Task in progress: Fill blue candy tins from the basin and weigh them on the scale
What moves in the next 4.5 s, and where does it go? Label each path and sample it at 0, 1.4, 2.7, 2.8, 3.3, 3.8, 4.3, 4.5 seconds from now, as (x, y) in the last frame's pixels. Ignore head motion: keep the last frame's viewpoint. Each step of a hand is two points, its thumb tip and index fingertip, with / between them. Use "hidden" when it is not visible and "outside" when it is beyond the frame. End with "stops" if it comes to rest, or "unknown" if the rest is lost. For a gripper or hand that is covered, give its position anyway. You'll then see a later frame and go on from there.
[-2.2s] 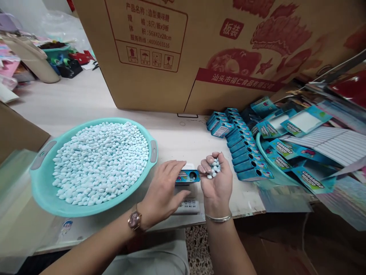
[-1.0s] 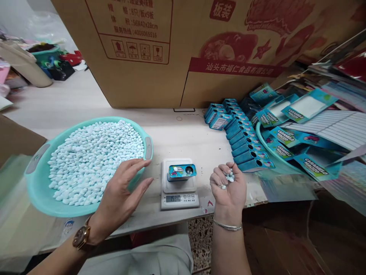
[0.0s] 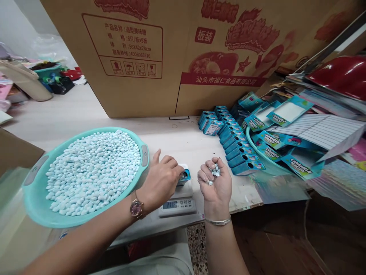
blue candy tin: (183, 176) (182, 178) (179, 177) (179, 177) (176, 178) (180, 179) (211, 135) (215, 131)
handful of pale blue candies: (214, 173) (217, 172) (200, 162) (200, 162) (237, 194) (235, 197) (238, 180) (236, 172)
left hand: (180, 173)/(182, 176) (184, 169)/(186, 169) (179, 182)/(182, 168) (179, 182)/(182, 169) (168, 179)/(169, 160) (187, 171)/(189, 167) (216, 126)/(212, 129) (218, 122)/(214, 125)
right hand: (218, 159)/(217, 162) (221, 159)/(223, 161) (203, 149)/(198, 154) (202, 149)/(197, 153) (240, 182)/(240, 184) (237, 186)/(236, 188) (240, 171)/(238, 174) (238, 163)/(236, 166)

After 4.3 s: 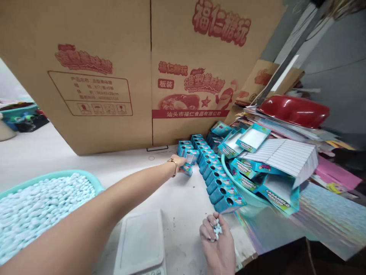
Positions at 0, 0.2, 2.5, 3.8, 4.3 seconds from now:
blue candy tin: (186, 168) (190, 163) hidden (169, 177) (169, 177)
handful of pale blue candies: (217, 228) (214, 217) hidden hidden hidden
right hand: (218, 214)/(217, 218) (214, 204)/(214, 207) outside outside outside

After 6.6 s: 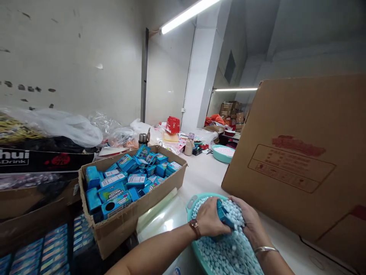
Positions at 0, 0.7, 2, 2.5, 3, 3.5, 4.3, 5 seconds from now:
blue candy tin: (225, 210) (224, 207) (226, 207) (224, 224) (222, 212) (221, 202) (219, 204) (228, 204)
blue candy tin: (225, 219) (224, 214) (224, 215) (221, 230) (220, 219) (219, 209) (216, 212) (228, 213)
left hand: (231, 230)/(221, 203) (225, 225)/(222, 203) (227, 222)/(227, 201) (212, 230)/(224, 225) unknown

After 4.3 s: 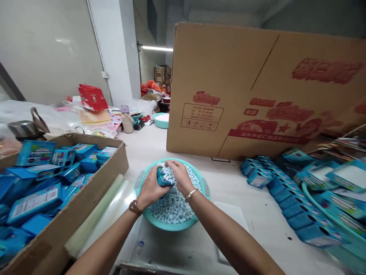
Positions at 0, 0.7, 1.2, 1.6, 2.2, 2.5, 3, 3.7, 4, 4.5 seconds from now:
blue candy tin: (165, 173) (172, 169) (174, 165) (174, 170) (172, 167) (167, 173) (164, 175) (177, 180) (172, 168) (171, 170)
blue candy tin: (165, 181) (173, 176) (175, 172) (174, 176) (172, 175) (167, 183) (163, 186) (178, 186) (175, 175) (173, 178)
left hand: (174, 185)/(168, 166) (177, 183)/(174, 166) (177, 179)/(174, 165) (177, 179)/(174, 164) (177, 181)/(173, 166) (172, 189)/(167, 166) (170, 191)/(163, 171) (179, 189)/(178, 175) (182, 180)/(173, 163) (178, 182)/(170, 165)
right hand: (174, 161)/(171, 164) (177, 159)/(173, 164) (180, 153)/(174, 160) (181, 150)/(172, 159) (179, 154)/(169, 162) (191, 163)/(183, 165) (185, 186)/(184, 179) (183, 170)/(180, 171) (179, 158)/(175, 159) (183, 152)/(173, 156)

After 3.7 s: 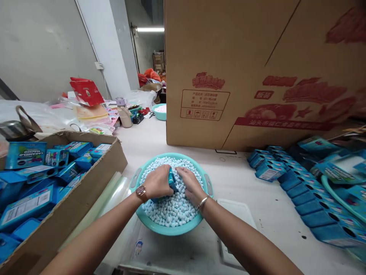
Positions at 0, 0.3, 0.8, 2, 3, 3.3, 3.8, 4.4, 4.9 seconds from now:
blue candy tin: (172, 176) (164, 165) (164, 167) (162, 170) (236, 205) (244, 211) (244, 215) stops
blue candy tin: (171, 185) (167, 174) (165, 177) (163, 185) (237, 223) (241, 225) (198, 255) (182, 248) (184, 237)
left hand: (172, 189)/(171, 173) (174, 179)/(164, 161) (169, 182)/(160, 164) (171, 187)/(160, 165) (257, 238)/(235, 196) (258, 239)/(251, 215) (210, 261)/(208, 241) (195, 250)/(186, 237) (193, 261)/(176, 231)
right hand: (176, 167)/(173, 168) (169, 155)/(165, 156) (172, 149)/(163, 153) (172, 154)/(164, 155) (291, 209)/(279, 205) (309, 224)/(296, 218) (302, 225)/(289, 218) (155, 204)/(157, 199) (162, 176)/(163, 182)

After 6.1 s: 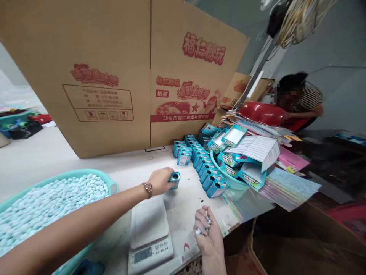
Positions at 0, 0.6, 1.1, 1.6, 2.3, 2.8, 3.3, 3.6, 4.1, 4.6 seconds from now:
blue candy tin: (173, 180) (161, 169) stops
blue candy tin: (90, 268) (90, 268) outside outside (146, 215) (146, 215) (148, 213) (146, 213) (96, 229) (18, 220)
handful of pale blue candies: (204, 224) (193, 221) (167, 238) (178, 239) (188, 218) (172, 200) (162, 193) (175, 195) (151, 181) (78, 203)
left hand: (172, 183)/(173, 177) (141, 217)/(141, 178) outside outside/(64, 269) (137, 230)/(127, 198) (128, 239)/(124, 209) (149, 223)/(147, 197) (145, 227)/(143, 198) (92, 237)/(83, 219) (8, 232)/(32, 203)
right hand: (208, 207)/(208, 211) (193, 205)/(195, 207) (168, 219)/(170, 219) (180, 218)/(181, 220) (189, 203)/(191, 205) (175, 182)/(174, 186) (164, 175)/(163, 180) (177, 178)/(176, 181) (153, 167)/(151, 170) (82, 186)/(83, 190)

